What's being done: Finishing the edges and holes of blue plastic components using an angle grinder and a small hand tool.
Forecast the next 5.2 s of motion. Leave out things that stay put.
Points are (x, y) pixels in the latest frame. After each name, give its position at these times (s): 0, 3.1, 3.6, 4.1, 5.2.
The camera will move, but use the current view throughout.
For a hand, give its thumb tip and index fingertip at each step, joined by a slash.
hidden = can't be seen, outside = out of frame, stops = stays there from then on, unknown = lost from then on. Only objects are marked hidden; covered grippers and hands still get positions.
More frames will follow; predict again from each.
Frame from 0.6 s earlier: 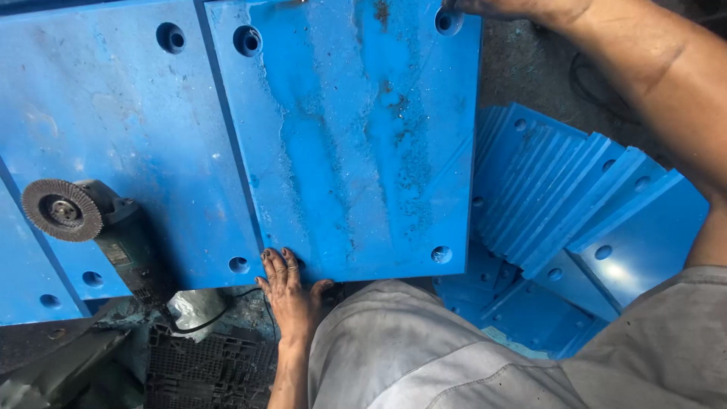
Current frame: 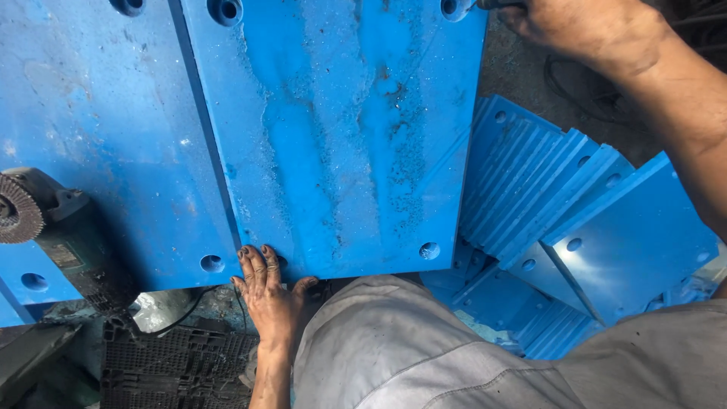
blue plastic plate with corner holes: (338, 125) (338, 125) (338, 125) (338, 125) (379, 142)
small deburring hand tool: (491, 3) hidden (134, 27) hidden hidden
left hand: (314, 281)/(264, 244) (318, 279)/(280, 237) (319, 271)/(283, 233) (321, 276)/(286, 234) (296, 247)/(295, 242)

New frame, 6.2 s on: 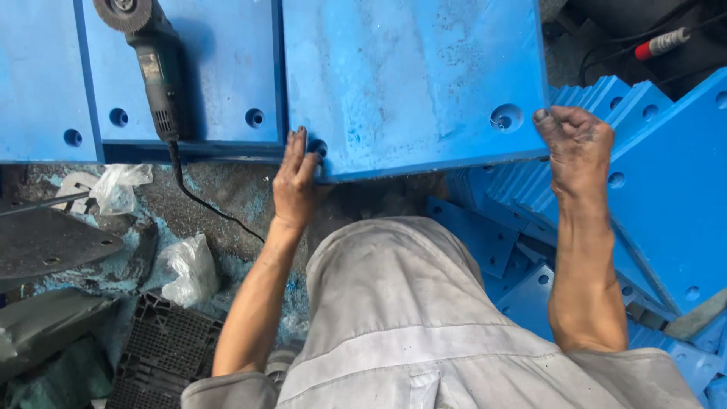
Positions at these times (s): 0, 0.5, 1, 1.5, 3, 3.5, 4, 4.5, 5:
blue plastic plate with corner holes: (415, 62) (418, 29) (391, 13) (420, 48) (381, 56) (381, 56) (377, 61) (371, 56) (360, 64)
angle grinder: (156, 59) (156, 59) (156, 59) (156, 59) (542, 179) (504, 223) (489, 232) (458, 190) (494, 214)
left hand: (332, 179)/(317, 158) (410, 186)/(366, 137) (391, 160)/(381, 125) (213, 159)/(173, 152) (515, 248)/(519, 212) (485, 132)/(491, 115) (478, 163)/(487, 134) (465, 161)/(475, 143) (457, 175)/(462, 153)
right hand: (539, 114)/(546, 108) (458, 138)/(492, 134) (430, 145)/(453, 131) (454, 179)/(461, 174) (564, 181)/(550, 175) (522, 226)/(505, 219) (514, 230)/(494, 220) (504, 183)/(485, 172) (516, 210)/(495, 204)

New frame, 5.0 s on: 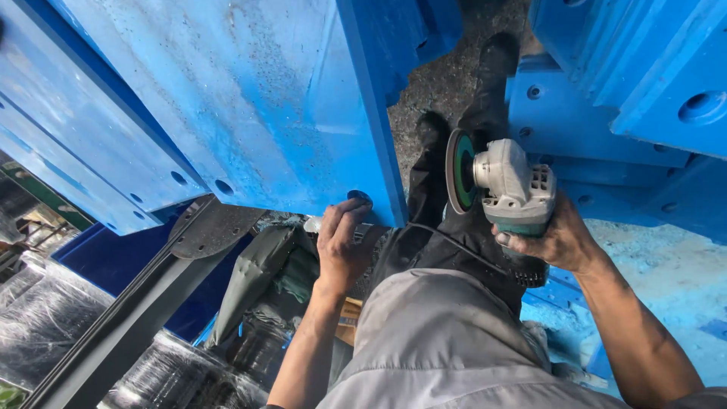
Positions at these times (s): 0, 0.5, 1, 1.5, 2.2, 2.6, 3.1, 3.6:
blue plastic plate with corner holes: (244, 91) (214, 70) (215, 52) (221, 63) (228, 61) (231, 54) (228, 41) (244, 69)
angle grinder: (518, 210) (478, 191) (451, 133) (444, 25) outside outside outside (543, 221)
left hand: (375, 230)/(364, 207) outside outside outside outside outside outside outside
right hand: (507, 245)/(499, 209) (474, 226)/(472, 172) (447, 153)/(443, 102) (434, 66)/outside outside outside outside (520, 256)/(522, 207)

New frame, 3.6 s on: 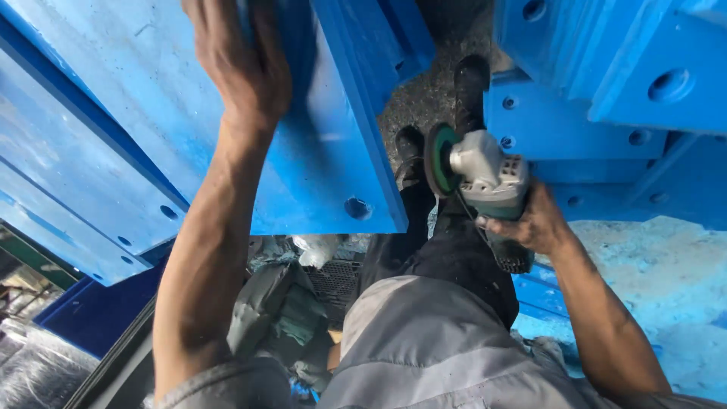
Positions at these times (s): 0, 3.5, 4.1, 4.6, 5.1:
blue plastic plate with corner holes: (204, 97) (222, 86) (208, 70) (205, 58) (193, 64)
angle grinder: (498, 195) (486, 179) (432, 93) (430, 97) outside
left hand: (254, 3)/outside outside outside outside outside
right hand: (482, 232)/(480, 186) (485, 214)/(474, 162) (427, 126)/(415, 89) (421, 129)/(413, 89) outside

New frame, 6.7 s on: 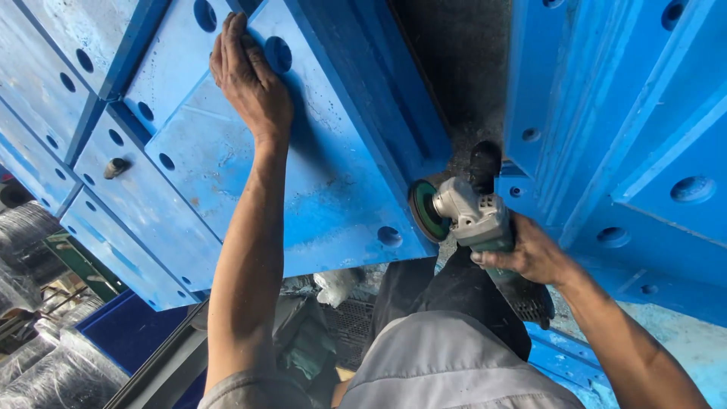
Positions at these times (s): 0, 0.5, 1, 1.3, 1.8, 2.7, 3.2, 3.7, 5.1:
blue plastic plate with corner holes: (295, 168) (298, 175) (292, 155) (284, 193) (301, 169) (334, 179) (325, 171) (319, 166) hidden
angle grinder: (486, 233) (394, 51) (509, 298) (535, 329) (543, 362) (545, 332) (538, 313) (545, 322) (512, 280)
left hand: (247, 44)/(240, 17) (258, 61)/(247, 35) (266, 60)/(256, 50) (369, 231)/(357, 200) (329, 249)/(326, 235) (464, 104)/(478, 22) unknown
right hand: (476, 255)/(472, 213) (383, 89)/(384, 64) (502, 322)/(503, 281) (515, 349)/(514, 316) (523, 377)/(522, 345) (526, 353)/(523, 316) (516, 341)/(515, 296) (525, 346)/(522, 309) (501, 307)/(504, 260)

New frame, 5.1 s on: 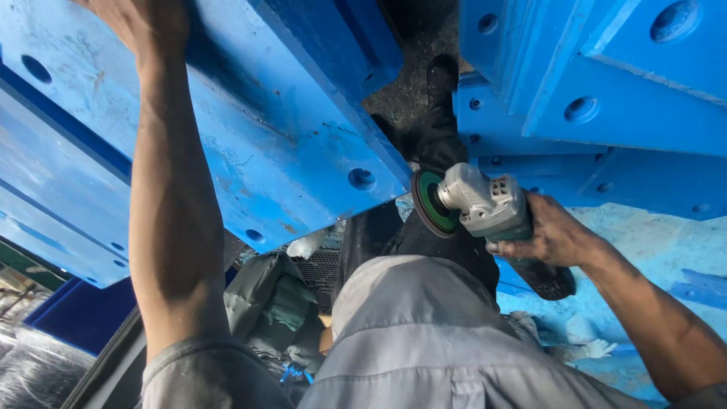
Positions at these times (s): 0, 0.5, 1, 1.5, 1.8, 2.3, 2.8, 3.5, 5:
blue plastic plate with corner holes: hidden hidden (231, 123) (218, 132) (193, 116) (171, 104) (164, 82) (164, 82) hidden
angle grinder: (498, 216) (453, 172) (422, 136) (382, 106) (395, 117) (343, 59) outside outside (475, 258)
right hand: (491, 247)/(485, 195) (451, 202)/(443, 135) (419, 167)/(408, 140) (382, 137)/(374, 106) (394, 140)/(387, 100) (343, 91)/(334, 62) outside outside (461, 291)/(459, 243)

